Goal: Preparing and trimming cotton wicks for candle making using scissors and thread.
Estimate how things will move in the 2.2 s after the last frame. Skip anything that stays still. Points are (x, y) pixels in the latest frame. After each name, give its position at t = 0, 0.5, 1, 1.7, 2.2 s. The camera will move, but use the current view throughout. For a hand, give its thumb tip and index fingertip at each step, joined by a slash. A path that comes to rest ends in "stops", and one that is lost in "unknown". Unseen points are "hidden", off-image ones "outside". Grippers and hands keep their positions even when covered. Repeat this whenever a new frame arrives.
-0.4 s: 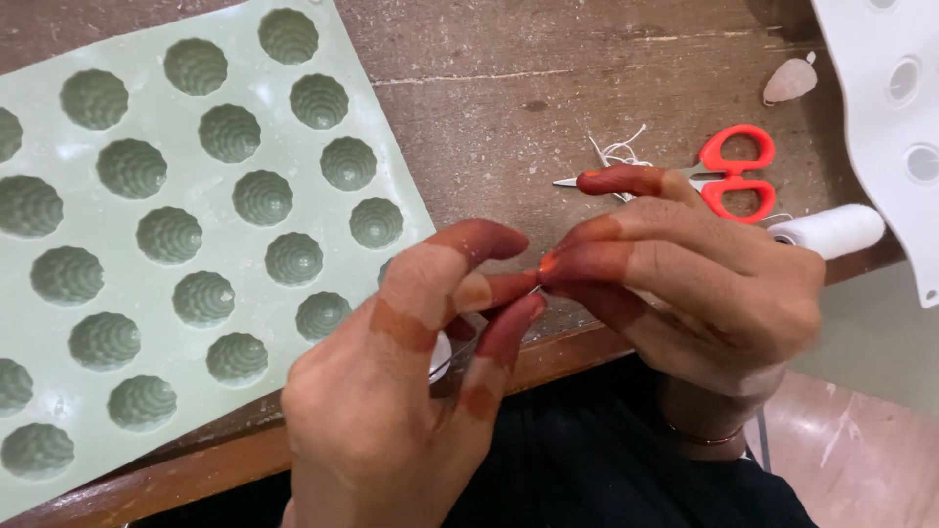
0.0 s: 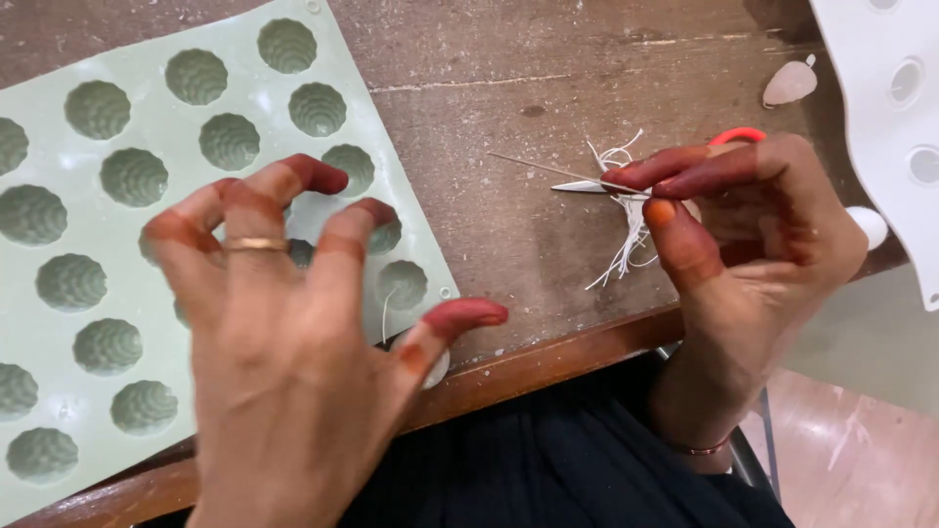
pale green silicone candle mold: (179, 242) (188, 237) (131, 236) (108, 267) (111, 266)
long metal needle with thread: (572, 175) (539, 194) (536, 234) (492, 285) (488, 290)
left hand: (450, 287)/(340, 210) (474, 232)/(356, 225) (345, 305)/(329, 268) (347, 318)/(356, 268) (355, 321)/(359, 269)
right hand: (654, 198)/(679, 188) (637, 212)/(680, 204) (639, 214)/(646, 197) (595, 263)/(603, 260) (589, 268)/(602, 268)

